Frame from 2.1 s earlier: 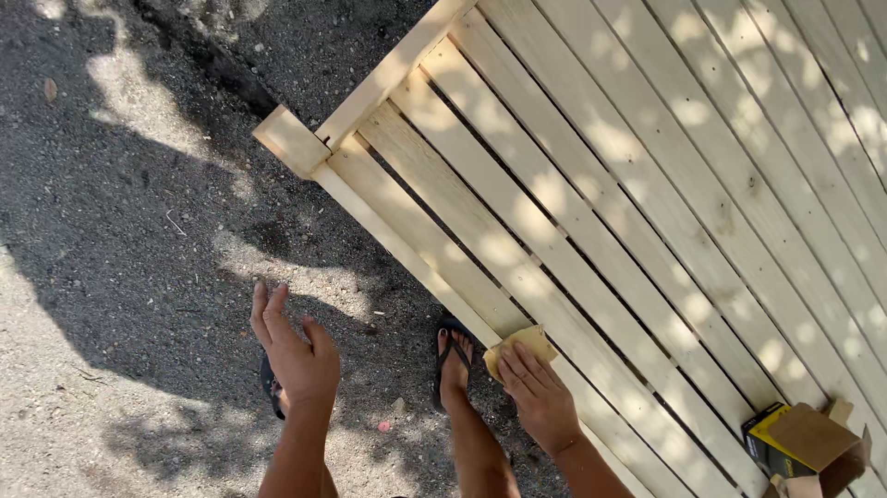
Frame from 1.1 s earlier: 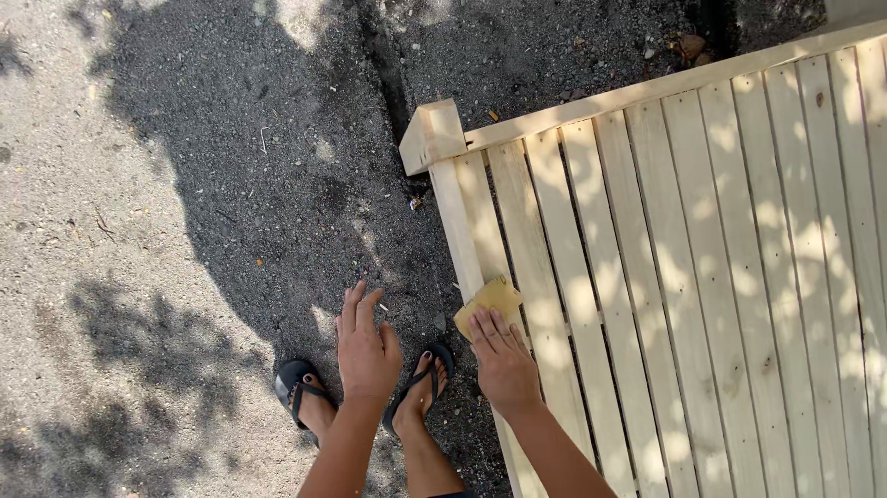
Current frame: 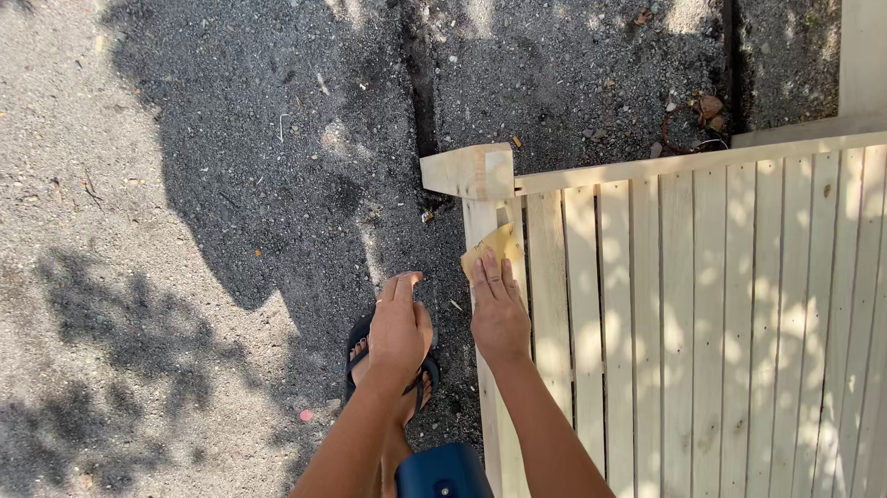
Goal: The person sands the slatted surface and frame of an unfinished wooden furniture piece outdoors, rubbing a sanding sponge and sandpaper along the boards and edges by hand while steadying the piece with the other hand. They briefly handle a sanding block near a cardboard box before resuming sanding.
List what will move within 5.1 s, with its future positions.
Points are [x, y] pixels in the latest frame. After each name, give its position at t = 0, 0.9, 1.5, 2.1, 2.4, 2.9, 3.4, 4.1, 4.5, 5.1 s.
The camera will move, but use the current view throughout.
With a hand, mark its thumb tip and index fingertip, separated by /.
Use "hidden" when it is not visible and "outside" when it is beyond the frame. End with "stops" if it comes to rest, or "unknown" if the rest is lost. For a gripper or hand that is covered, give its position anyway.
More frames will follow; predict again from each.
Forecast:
folded yellow and black sandpaper: [492, 255] [519, 407] [456, 303] [453, 297] [460, 299] [461, 303] [447, 265] [470, 328] [462, 272] [458, 241]
left hand: [415, 306]/[416, 278] [454, 317]/[453, 291] [456, 303]/[446, 295] [467, 310]/[450, 287] [466, 305]/[452, 282] [467, 304]/[450, 280] [459, 293]/[443, 271] [476, 334]/[464, 302] [469, 294]/[460, 263] [468, 265]/[458, 234]
right hand: [481, 301]/[478, 268] [523, 413]/[516, 389] [532, 242]/[545, 207] [507, 260]/[531, 215] [503, 264]/[528, 220] stops

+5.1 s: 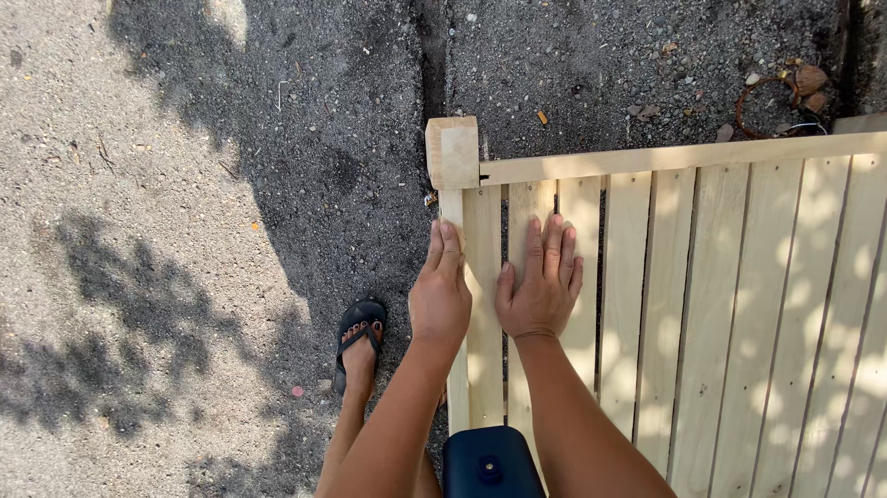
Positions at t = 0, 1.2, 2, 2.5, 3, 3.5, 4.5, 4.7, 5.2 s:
folded yellow and black sandpaper: [449, 231] [453, 317] [440, 325] [449, 299] [444, 295] [445, 281] [454, 323] [452, 361] [450, 288]
left hand: [458, 260]/[449, 224] [462, 335]/[460, 302] [384, 311]/[374, 295] [454, 311]/[438, 286] [454, 295]/[439, 271] [458, 308]/[442, 281] [412, 307]/[403, 289] [388, 314]/[378, 306] [456, 313]/[457, 308]

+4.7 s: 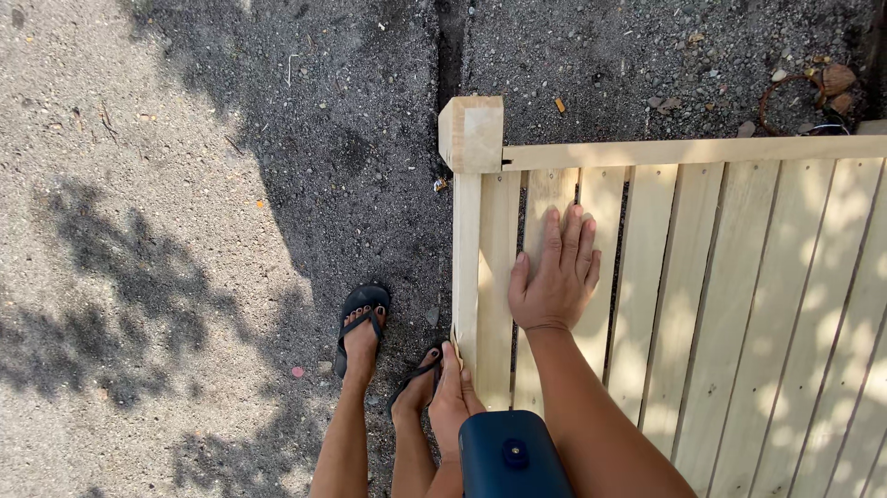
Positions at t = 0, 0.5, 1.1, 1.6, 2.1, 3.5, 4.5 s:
folded yellow and black sandpaper: [455, 350] [458, 277] [455, 209] [444, 192] [386, 303] [509, 288] [490, 297]
left hand: [393, 300]/[382, 292] [463, 302]/[464, 297] [455, 246]/[479, 247] [442, 213]/[467, 215] [385, 297]/[399, 293] [454, 205]/[438, 189] [446, 210]/[429, 195]
right hand: [524, 258]/[558, 210] [526, 256]/[560, 208] [525, 261]/[559, 213] [517, 260]/[550, 212] [467, 272]/[469, 227] [468, 307]/[462, 270] [457, 321]/[453, 288]

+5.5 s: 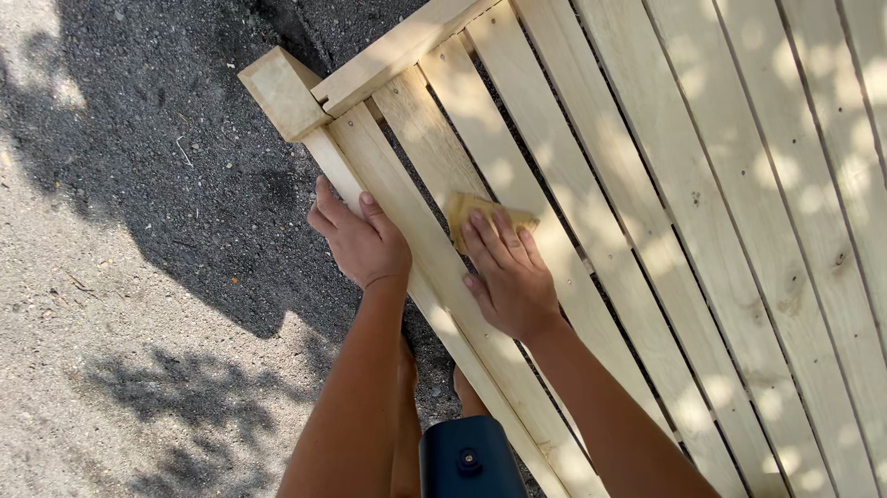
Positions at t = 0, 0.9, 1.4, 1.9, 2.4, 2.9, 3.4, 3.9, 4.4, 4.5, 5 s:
folded yellow and black sandpaper: [485, 223] [611, 347] [526, 240] [432, 115] [480, 243] [573, 279] [562, 251] [595, 328] [598, 306] [629, 360] [466, 133]
left hand: [363, 188]/[321, 172] [396, 24]/[383, 14] [367, 44]/[361, 39] [351, 71]/[349, 58] [334, 98]/[337, 74] [344, 113]/[354, 90] outside [637, 97]/[682, 115] [618, 119]/[656, 135] [616, 118]/[653, 132] [640, 152]/[667, 181]
right hand: [456, 272]/[456, 211] [553, 353]/[589, 308] [474, 274]/[512, 220] [391, 169]/[417, 111] [425, 265]/[472, 234] [537, 245]/[573, 265] [535, 207]/[567, 231] [583, 269]/[601, 303] [593, 258]/[609, 295] [634, 307]/[640, 349] [484, 94]/[487, 145]

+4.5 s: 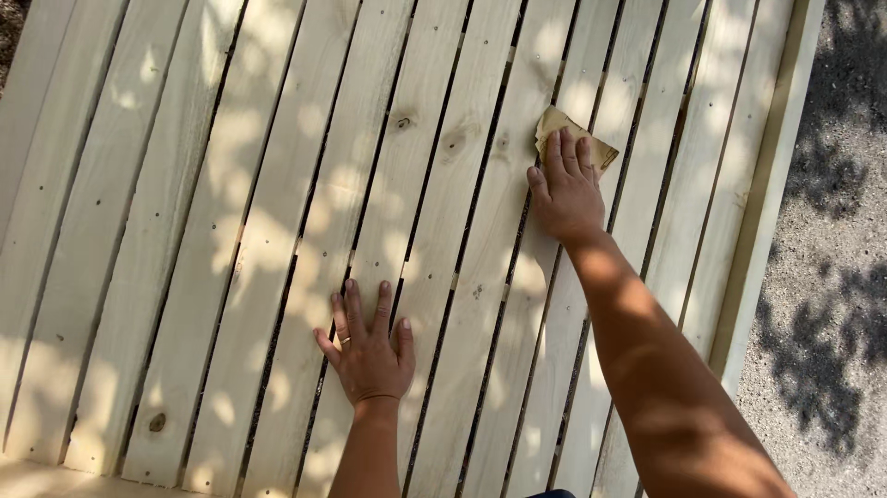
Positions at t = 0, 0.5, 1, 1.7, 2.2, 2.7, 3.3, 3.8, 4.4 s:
folded yellow and black sandpaper: [572, 144] [506, 405] [568, 132] [614, 119] [470, 469] [499, 247] [498, 267] [501, 257] [534, 91]
left hand: [402, 321]/[384, 285] [405, 279]/[403, 237] [417, 268]/[418, 225] [409, 262]/[408, 219] [412, 247]/[411, 200] [410, 245]/[411, 198] [414, 250]/[414, 204] [414, 251]/[414, 205] [414, 262]/[414, 216]
right hand: [524, 179]/[549, 135] [472, 418]/[493, 378] [511, 153]/[555, 116] [550, 127]/[598, 99] [418, 467]/[461, 430] [442, 277]/[482, 239] [443, 295]/[482, 265] [450, 286]/[487, 259] [477, 110]/[519, 71]

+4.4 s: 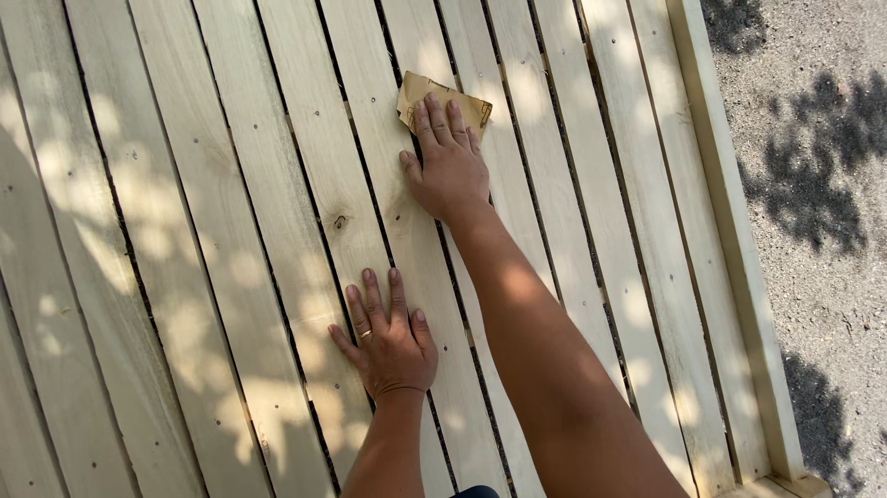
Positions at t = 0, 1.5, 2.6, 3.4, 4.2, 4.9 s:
folded yellow and black sandpaper: [441, 108] [459, 187] [444, 116] [456, 106] [517, 463] [517, 382]
left hand: [415, 314]/[392, 273] [417, 322]/[395, 281] [420, 314]/[400, 272] [425, 319]/[406, 277] [418, 306]/[396, 262] [465, 485]/[438, 451]
right hand: [398, 155]/[415, 96] [409, 227]/[431, 162] [400, 152]/[417, 91] [415, 136]/[433, 73] [554, 488]/[513, 460] [535, 397]/[519, 357]

